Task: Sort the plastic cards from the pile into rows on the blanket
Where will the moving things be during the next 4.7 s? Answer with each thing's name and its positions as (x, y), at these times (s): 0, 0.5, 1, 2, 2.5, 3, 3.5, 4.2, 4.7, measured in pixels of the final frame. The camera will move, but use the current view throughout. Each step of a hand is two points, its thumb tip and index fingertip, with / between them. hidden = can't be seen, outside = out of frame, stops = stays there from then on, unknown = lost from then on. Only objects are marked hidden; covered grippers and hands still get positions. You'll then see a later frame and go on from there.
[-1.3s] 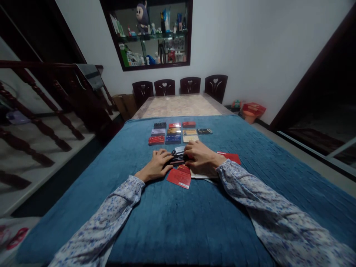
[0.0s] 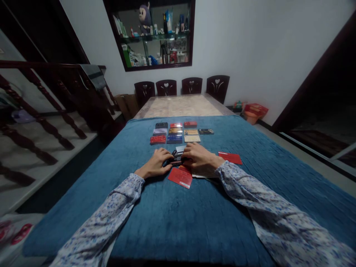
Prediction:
black plastic card with white text: (177, 159) (176, 157) (176, 155) (175, 153) (174, 152) (175, 152) (175, 153) (171, 146) (166, 137)
left hand: (171, 165)/(174, 161) (170, 161)/(172, 162) (167, 157)/(172, 156) (166, 160)/(172, 150) (166, 159)/(170, 147) (166, 159)/(168, 146) (166, 159)/(170, 148) (162, 152)/(166, 143) (159, 142)/(162, 135)
right hand: (184, 164)/(183, 162) (182, 159)/(183, 160) (184, 154)/(180, 155) (183, 156)/(177, 148) (184, 157)/(178, 145) (182, 157)/(179, 145) (182, 158)/(181, 149) (177, 152)/(178, 145) (173, 141)/(170, 134)

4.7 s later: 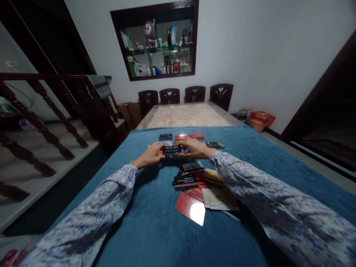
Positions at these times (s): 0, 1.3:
black plastic card with white text: (171, 151) (166, 136)
left hand: (164, 156)/(167, 149) (159, 140)/(162, 135)
right hand: (179, 156)/(176, 148) (172, 139)/(173, 135)

